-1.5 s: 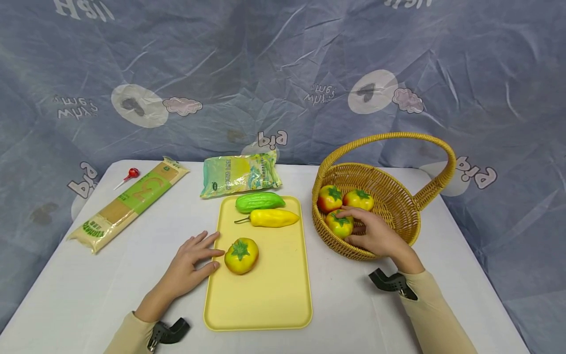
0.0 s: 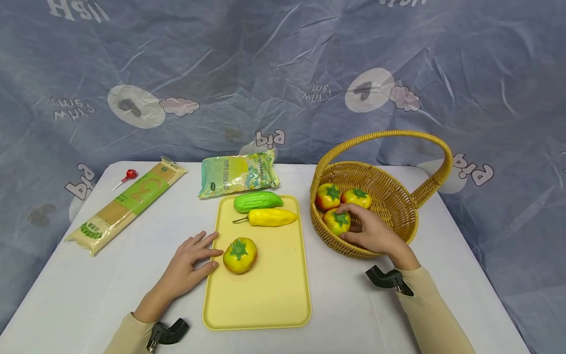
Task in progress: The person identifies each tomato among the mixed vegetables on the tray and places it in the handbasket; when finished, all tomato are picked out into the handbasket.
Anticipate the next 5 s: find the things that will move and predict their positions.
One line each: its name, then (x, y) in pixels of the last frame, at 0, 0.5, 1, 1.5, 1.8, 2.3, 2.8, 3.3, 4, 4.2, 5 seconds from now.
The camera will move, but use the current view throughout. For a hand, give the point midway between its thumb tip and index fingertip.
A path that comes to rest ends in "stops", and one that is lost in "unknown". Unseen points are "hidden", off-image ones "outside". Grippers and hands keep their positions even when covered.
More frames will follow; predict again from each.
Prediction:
right hand: (346, 226) (346, 224) (348, 223) (355, 221) (354, 218) (346, 223) (316, 226) (274, 239) (247, 257) (245, 261) (242, 261)

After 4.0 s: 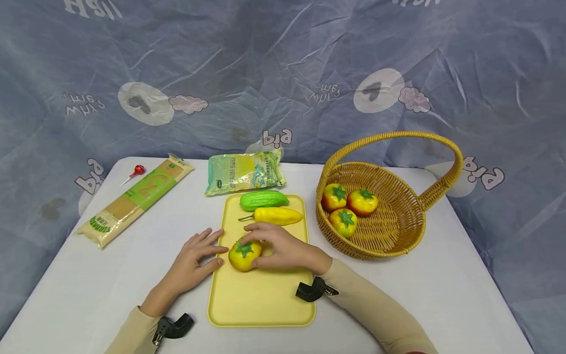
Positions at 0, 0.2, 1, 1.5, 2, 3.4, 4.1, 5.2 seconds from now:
yellow-red tomato with green stem: (245, 254) (245, 254) (245, 254) (245, 253) (245, 252) (262, 243) (316, 225) (368, 216)
right hand: (253, 255) (250, 259) (248, 259) (247, 258) (247, 258) (265, 248) (322, 230) (376, 219)

